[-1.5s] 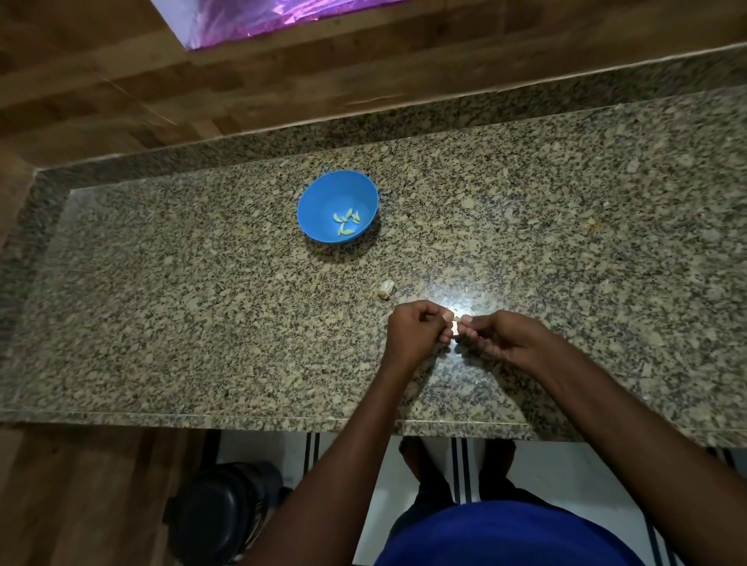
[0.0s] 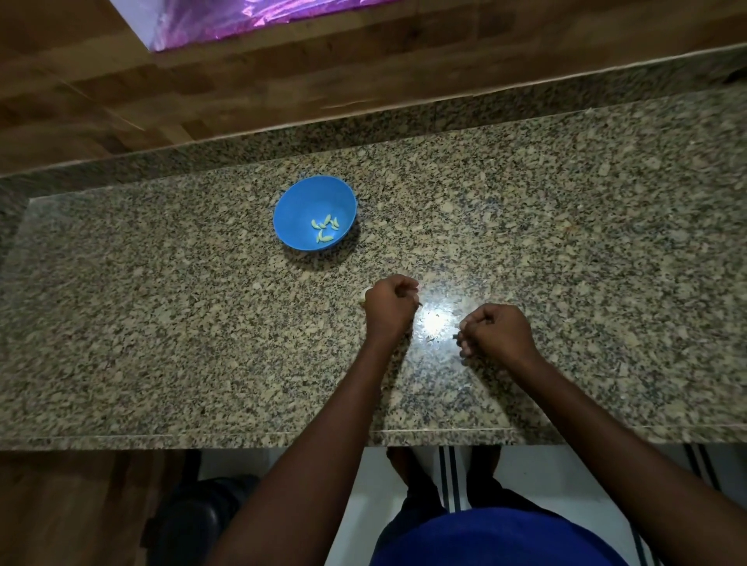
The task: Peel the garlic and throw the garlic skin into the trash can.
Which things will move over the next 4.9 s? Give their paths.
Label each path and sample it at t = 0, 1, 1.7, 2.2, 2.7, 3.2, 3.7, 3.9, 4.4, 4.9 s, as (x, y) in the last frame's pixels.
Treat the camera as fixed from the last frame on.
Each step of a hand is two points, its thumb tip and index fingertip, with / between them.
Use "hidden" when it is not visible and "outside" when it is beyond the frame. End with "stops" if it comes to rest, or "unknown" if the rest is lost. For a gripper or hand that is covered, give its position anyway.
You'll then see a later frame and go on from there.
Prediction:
bits of garlic skin: (456, 336) (427, 345) (399, 371) (235, 440) outside outside outside (167, 561) hidden hidden
left hand: (408, 297)/(415, 288) (427, 354)/(414, 326) (397, 373)/(400, 373) (231, 444)/(227, 438) outside outside outside outside/(169, 562) (176, 548)/(179, 548) outside
right hand: (470, 332)/(464, 335) (468, 348)/(467, 352) (434, 364)/(434, 368) (274, 431)/(274, 432) outside outside outside (179, 542)/(173, 548) (185, 526)/(199, 518) outside

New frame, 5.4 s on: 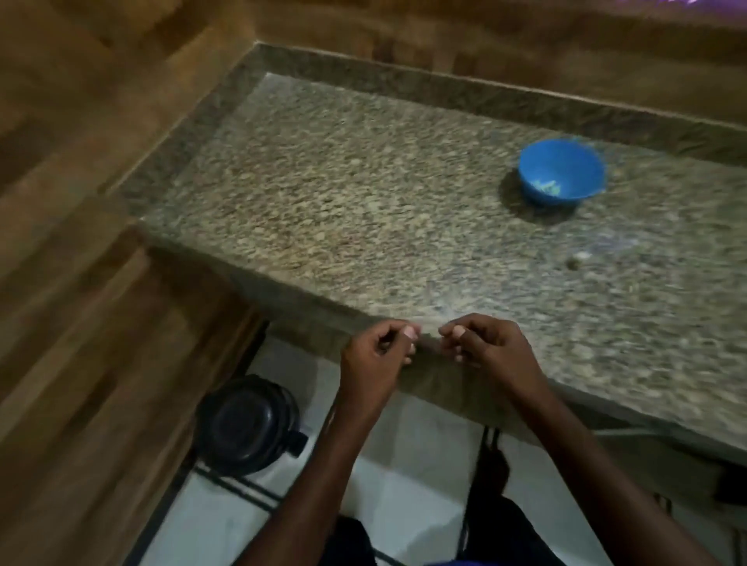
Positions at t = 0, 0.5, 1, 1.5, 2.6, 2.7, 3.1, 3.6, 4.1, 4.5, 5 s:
white garlic bulb: (579, 259) (579, 259) (579, 259) (579, 259) (631, 270) (628, 270) (616, 267) (576, 260) stops
garlic clove: hidden hidden hidden hidden hidden hidden hidden (623, 278) (638, 294) (650, 292) hidden
left hand: (409, 330)/(420, 331) (621, 295)/(624, 298) (566, 266)/(564, 261) (576, 260)/(571, 247) (644, 268)/(650, 258) (639, 269)/(647, 258) (626, 268)/(633, 256) (583, 265)/(587, 251) (629, 291)/(635, 289) (643, 288)/(643, 293) (606, 310)/(617, 297)
right hand: (458, 330)/(445, 335) (670, 309)/(659, 313) (654, 254)/(652, 260) (588, 153)/(582, 156) (638, 271)/(632, 270) (635, 271)/(630, 270) (626, 280)/(621, 274) (631, 281)/(621, 276) (643, 299)/(636, 303) (651, 293)/(655, 297) (670, 297)/(683, 299)

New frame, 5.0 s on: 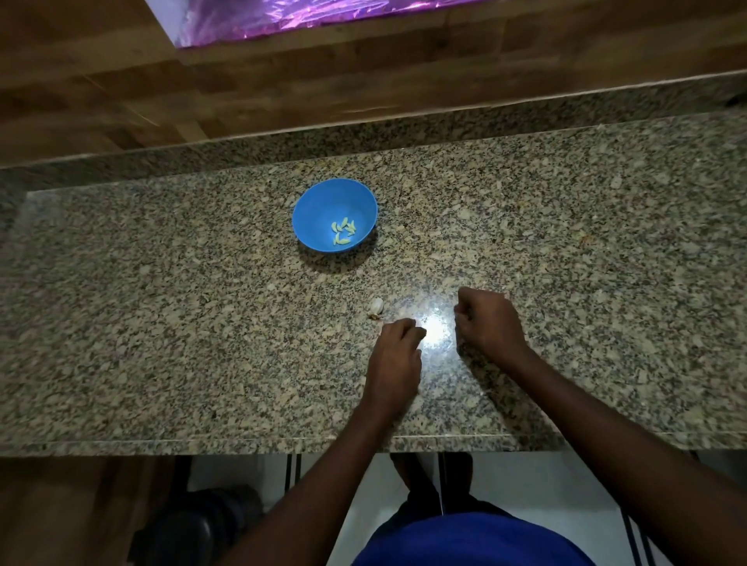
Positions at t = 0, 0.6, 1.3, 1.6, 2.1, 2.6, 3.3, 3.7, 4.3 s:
left hand: (413, 352)/(420, 332) (426, 352)/(409, 310) (432, 330)/(430, 317) (450, 330)/(446, 332) (451, 325)/(448, 336) (440, 332)/(446, 341) (428, 350)/(422, 350) (420, 342)/(423, 344) (437, 337)/(437, 333)
right hand: (463, 316)/(469, 318) (461, 337)/(459, 333) (450, 333)/(452, 337) (457, 326)/(457, 334) (459, 321)/(470, 339) (466, 338)/(461, 342) (456, 328)/(449, 347) (448, 335)/(446, 345) (446, 334)/(448, 352)

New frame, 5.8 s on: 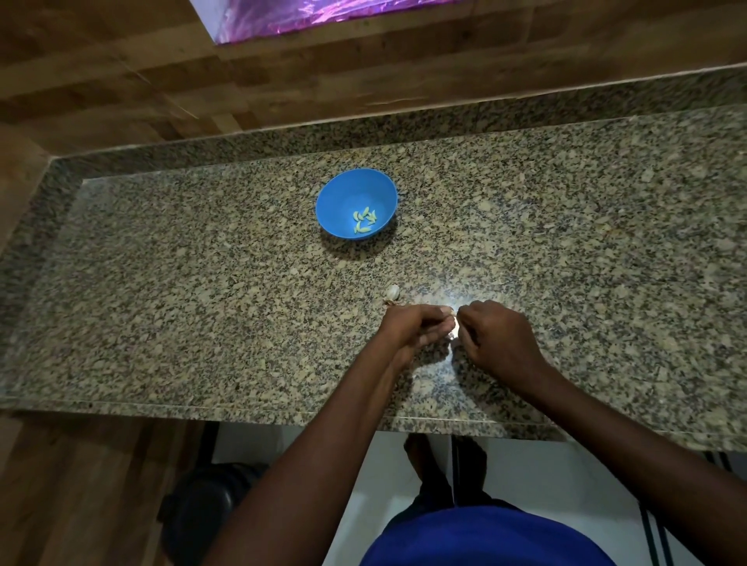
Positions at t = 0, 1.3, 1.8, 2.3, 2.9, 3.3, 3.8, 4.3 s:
garlic clove: (454, 314) (452, 313) (459, 318) (462, 316) (460, 318) (445, 312) (450, 314) (443, 292)
left hand: (445, 318)/(447, 316) (447, 318)/(448, 317) (451, 318)/(452, 317) (452, 318)/(453, 316) (455, 318)/(455, 315) (441, 315)/(445, 310) (445, 322)/(448, 312) (431, 297)/(437, 287)
right hand: (462, 329)/(471, 335) (461, 314)/(459, 331) (463, 321)/(469, 330) (477, 319)/(478, 327) (474, 324)/(471, 328) (483, 321)/(478, 324) (478, 331)/(488, 343) (474, 325)/(470, 327)

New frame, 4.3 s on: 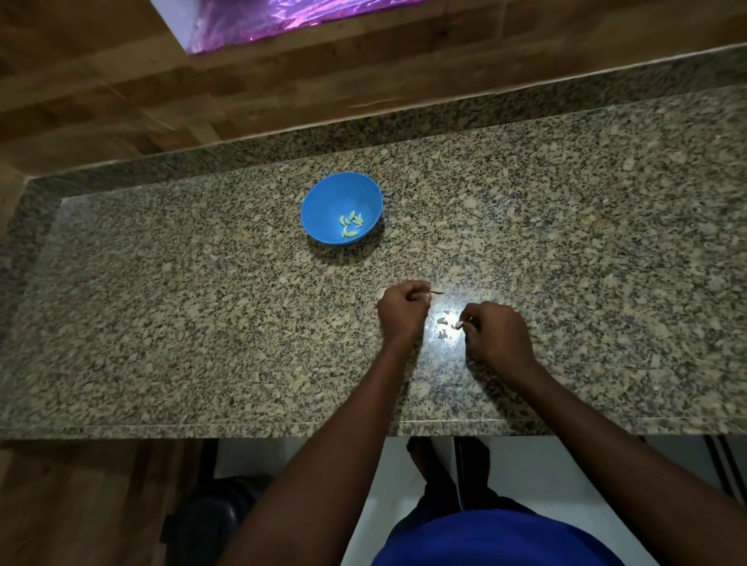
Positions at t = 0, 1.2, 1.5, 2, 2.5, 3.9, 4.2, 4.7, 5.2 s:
bits of garlic skin: (447, 326) (464, 333) (432, 357) (229, 468) outside hidden hidden hidden hidden
left hand: (423, 298)/(427, 288) (452, 338)/(457, 344) (420, 354)/(425, 357) (253, 443)/(251, 440) outside (202, 541)/(207, 540) (206, 535)/(208, 534) outside/(121, 557) (87, 533)/(122, 506)
right hand: (466, 324)/(463, 326) (509, 338)/(495, 336) (488, 348)/(476, 350) (280, 431)/(281, 433) outside (218, 512)/(223, 505) (207, 518)/(216, 509) (148, 516)/(151, 542) (167, 483)/(168, 501)

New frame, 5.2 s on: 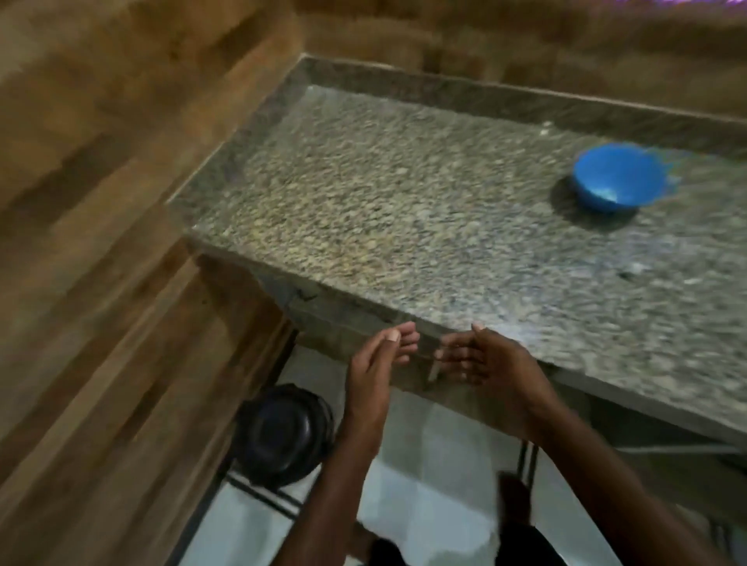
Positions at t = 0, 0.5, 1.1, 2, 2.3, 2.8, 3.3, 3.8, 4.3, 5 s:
white garlic bulb: (634, 270) (634, 270) (634, 270) (665, 258) (696, 256) (719, 257) (693, 265) (639, 267) (648, 271) (648, 271)
left hand: (397, 332)/(413, 328) (717, 300)/(717, 313) (658, 290)/(655, 288) (665, 264)/(664, 255) (703, 261)/(697, 254) (728, 261)/(728, 249) (699, 266)/(693, 260) (644, 274)/(638, 257) (679, 322)/(683, 300) (678, 324)/(677, 293)
right hand: (469, 325)/(442, 346) outside (717, 286)/(710, 283) (681, 260)/(682, 266) (705, 263)/(700, 266) (728, 262)/(721, 269) (710, 279)/(697, 275) (707, 297)/(717, 305) (714, 312)/(716, 314) (711, 306)/(718, 307)

